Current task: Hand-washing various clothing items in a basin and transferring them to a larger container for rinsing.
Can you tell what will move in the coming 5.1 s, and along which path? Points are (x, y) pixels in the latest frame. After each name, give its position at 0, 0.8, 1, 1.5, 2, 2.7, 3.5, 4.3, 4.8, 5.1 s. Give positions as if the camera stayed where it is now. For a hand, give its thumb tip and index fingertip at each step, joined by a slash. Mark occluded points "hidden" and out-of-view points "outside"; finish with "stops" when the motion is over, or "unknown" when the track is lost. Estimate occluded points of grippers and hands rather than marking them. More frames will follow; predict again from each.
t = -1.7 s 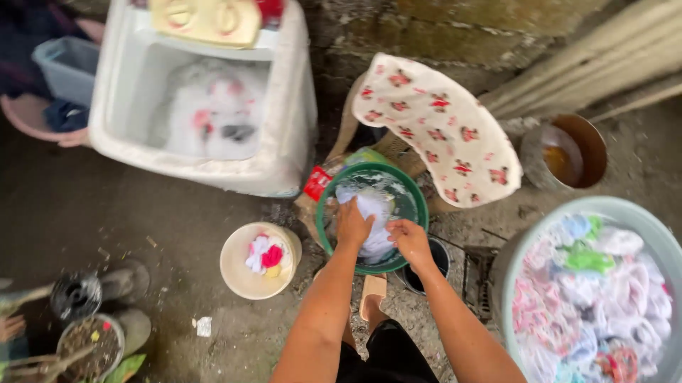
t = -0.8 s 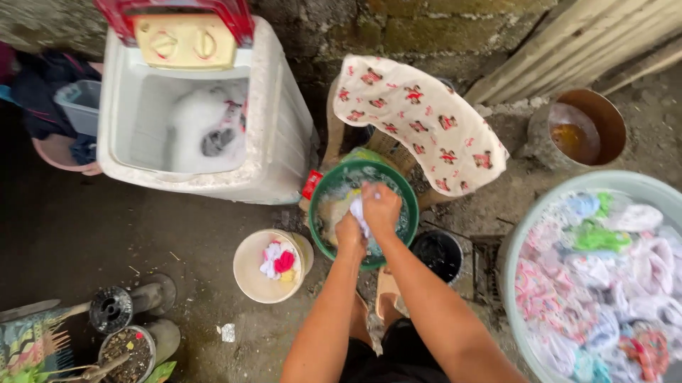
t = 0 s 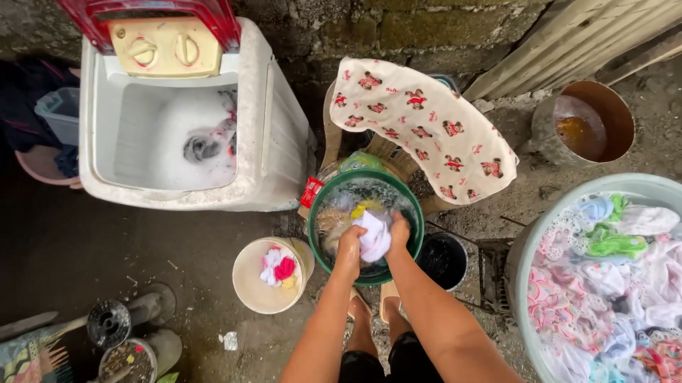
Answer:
white garment: (373, 236) (365, 218) (358, 222) (359, 218) (384, 218) (385, 222) (351, 241) (267, 257) (272, 273) (272, 273)
yellow patterned garment: (364, 209) (364, 209) (364, 209) (364, 209) (364, 209) (364, 209) (364, 209) (364, 209) (364, 209) (371, 242)
left hand: (369, 227)/(360, 229) (351, 213)/(331, 220) (355, 231)/(343, 228) (337, 216)/(330, 220) (356, 208)/(360, 221) (370, 218)/(364, 215) (389, 236)/(385, 241) (260, 257)/(254, 254) (369, 234)/(356, 225) (370, 221)/(371, 228)
right hand: (376, 220)/(377, 224) (375, 212)/(388, 204) (370, 236)/(373, 224) (379, 233)/(379, 218) (399, 201)/(395, 195) (398, 198)/(387, 211) (342, 237)/(340, 245) (287, 257)/(288, 247) (386, 242)/(383, 239) (387, 226)/(386, 229)

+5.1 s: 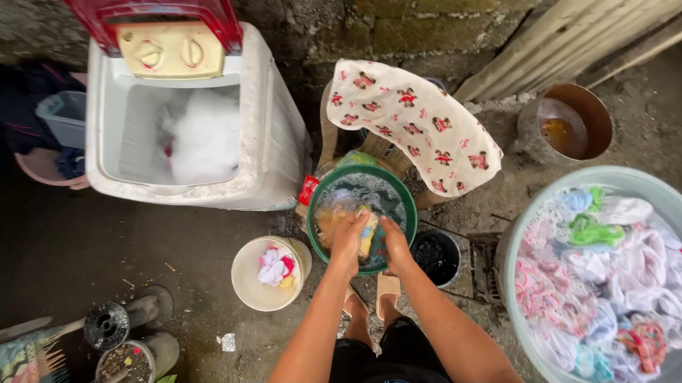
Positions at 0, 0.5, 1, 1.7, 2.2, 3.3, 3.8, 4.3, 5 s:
yellow patterned garment: (368, 231) (371, 239) (360, 203) (364, 205) (366, 214) (374, 209) (371, 214) (364, 215) (362, 208)
left hand: (366, 210)/(367, 218) (363, 199)/(356, 214) (356, 221)/(341, 208) (364, 193)/(366, 166) (338, 216)/(338, 181) (330, 210)/(331, 210) (355, 222)/(348, 207) (353, 218)/(346, 214) (355, 222)/(349, 216)
right hand: (382, 216)/(381, 220) (358, 202)/(363, 214) (369, 214)/(374, 198) (368, 217)/(367, 204) (386, 210)/(393, 203) (397, 183)/(382, 186) (375, 205)/(382, 199) (373, 211)/(373, 210) (370, 218)/(365, 200)

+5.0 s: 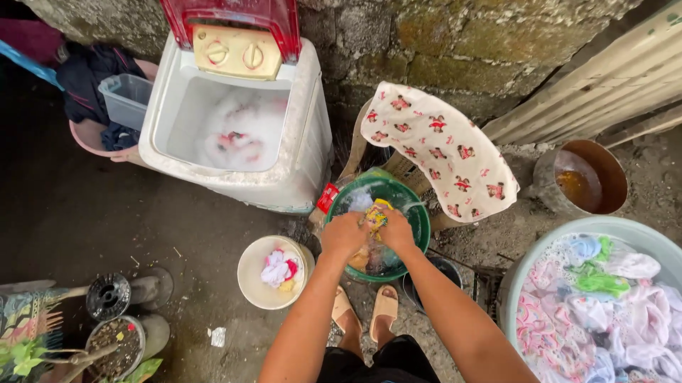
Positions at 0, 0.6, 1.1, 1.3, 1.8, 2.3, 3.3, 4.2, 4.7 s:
yellow patterned garment: (376, 216) (411, 212) (382, 236) (399, 230) (390, 228) (382, 222) (288, 253) stops
small pale lavender garment: (360, 201) (360, 201) (360, 201) (360, 201) (360, 201) (360, 201) (360, 201) (367, 235) (366, 223)
left hand: (370, 225)/(363, 220) (395, 224)/(388, 210) (368, 209)/(389, 223) (393, 214)/(383, 216) (422, 249)/(411, 250) (409, 248)/(403, 252) (326, 230)/(327, 226) (373, 195)/(367, 206) (365, 213)/(355, 215)
right hand: (381, 228)/(379, 210) (434, 210)/(432, 202) (374, 224)/(387, 215) (411, 212)/(410, 212) (370, 218)/(379, 223) (364, 219)/(372, 220) (355, 227)/(353, 225) (377, 203)/(378, 213) (377, 212)/(385, 208)

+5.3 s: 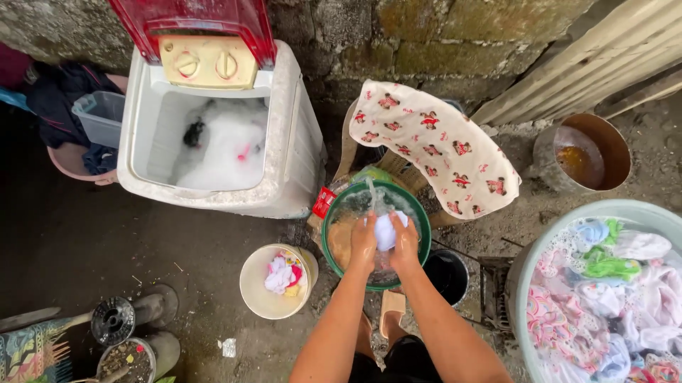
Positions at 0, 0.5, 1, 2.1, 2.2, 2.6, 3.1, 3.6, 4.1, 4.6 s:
small pale lavender garment: (388, 229) (382, 234) (385, 232) (277, 263) stops
pink patterned garment: hidden (378, 270) (378, 270) (378, 270) (378, 270) (373, 256) (373, 225) (374, 218) (365, 234) (377, 228)
left hand: (377, 208)/(372, 220) (394, 252)/(386, 229) (393, 242)/(386, 244) (296, 261)/(289, 253) (331, 246)/(329, 239) (361, 238)/(358, 236) (371, 211)/(382, 223) (367, 239)/(362, 234) (364, 207)/(356, 217) (380, 231)/(364, 228)
right hand: (389, 218)/(392, 217) (363, 228)/(366, 222) (388, 195)/(386, 215) (320, 245)/(319, 240) (357, 239)/(357, 234) (371, 255)/(370, 249) (367, 212)/(372, 222) (373, 228)/(380, 217) (373, 218)/(376, 222) (379, 221)/(384, 217)

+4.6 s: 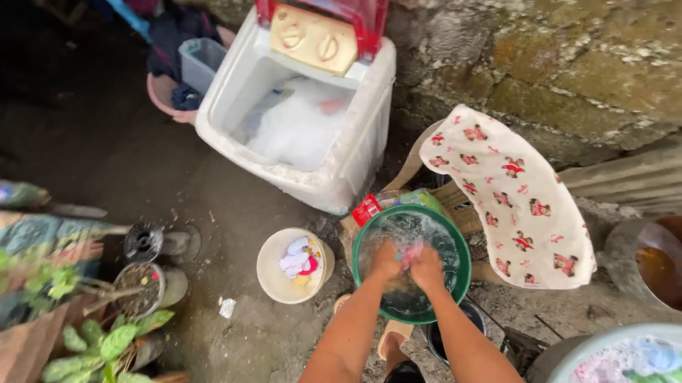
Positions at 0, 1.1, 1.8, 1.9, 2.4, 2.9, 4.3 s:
pink patterned garment: (409, 253) (419, 249) (413, 255) (411, 247) (289, 255) (300, 282) (300, 282)
light orange garment: (376, 268) (376, 268) (376, 268) (376, 268) (376, 268) (414, 264) (397, 253)
left hand: (412, 258)/(396, 249) (413, 223)/(404, 233) (384, 219)/(400, 242) (376, 220)/(389, 234) (299, 251)/(291, 244) (415, 271)/(401, 247) (396, 260)/(383, 249)
right hand: (414, 247)/(419, 245) (438, 240)/(450, 232) (447, 242)/(436, 246) (436, 238)/(425, 243) (321, 251)/(324, 242) (444, 280)/(438, 278) (404, 268)/(414, 252)

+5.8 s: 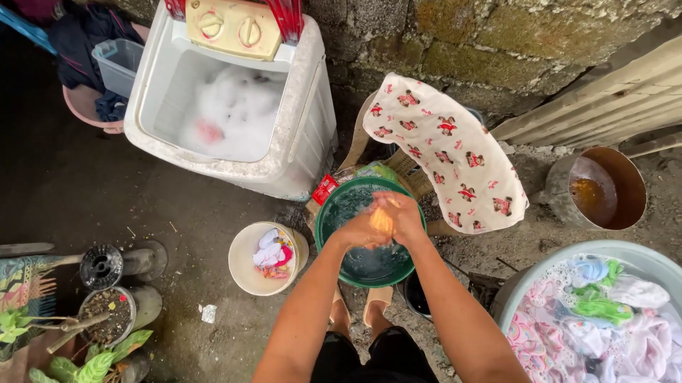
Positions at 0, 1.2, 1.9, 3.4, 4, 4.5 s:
light orange garment: (380, 220) (262, 265) stops
turquoise and white cloth bundle: (401, 229) (401, 229) hidden (363, 231) (376, 245) (372, 247)
left hand: (392, 244)/(389, 228) (281, 253)/(271, 238) (362, 236)/(356, 233) (358, 222)/(346, 223) (370, 223)/(372, 221) (363, 220)/(365, 231)
right hand: (375, 199)/(374, 196) (291, 236)/(290, 229) (377, 240)/(383, 238) (372, 229)/(384, 225) (386, 221)/(379, 221) (359, 240)/(372, 238)

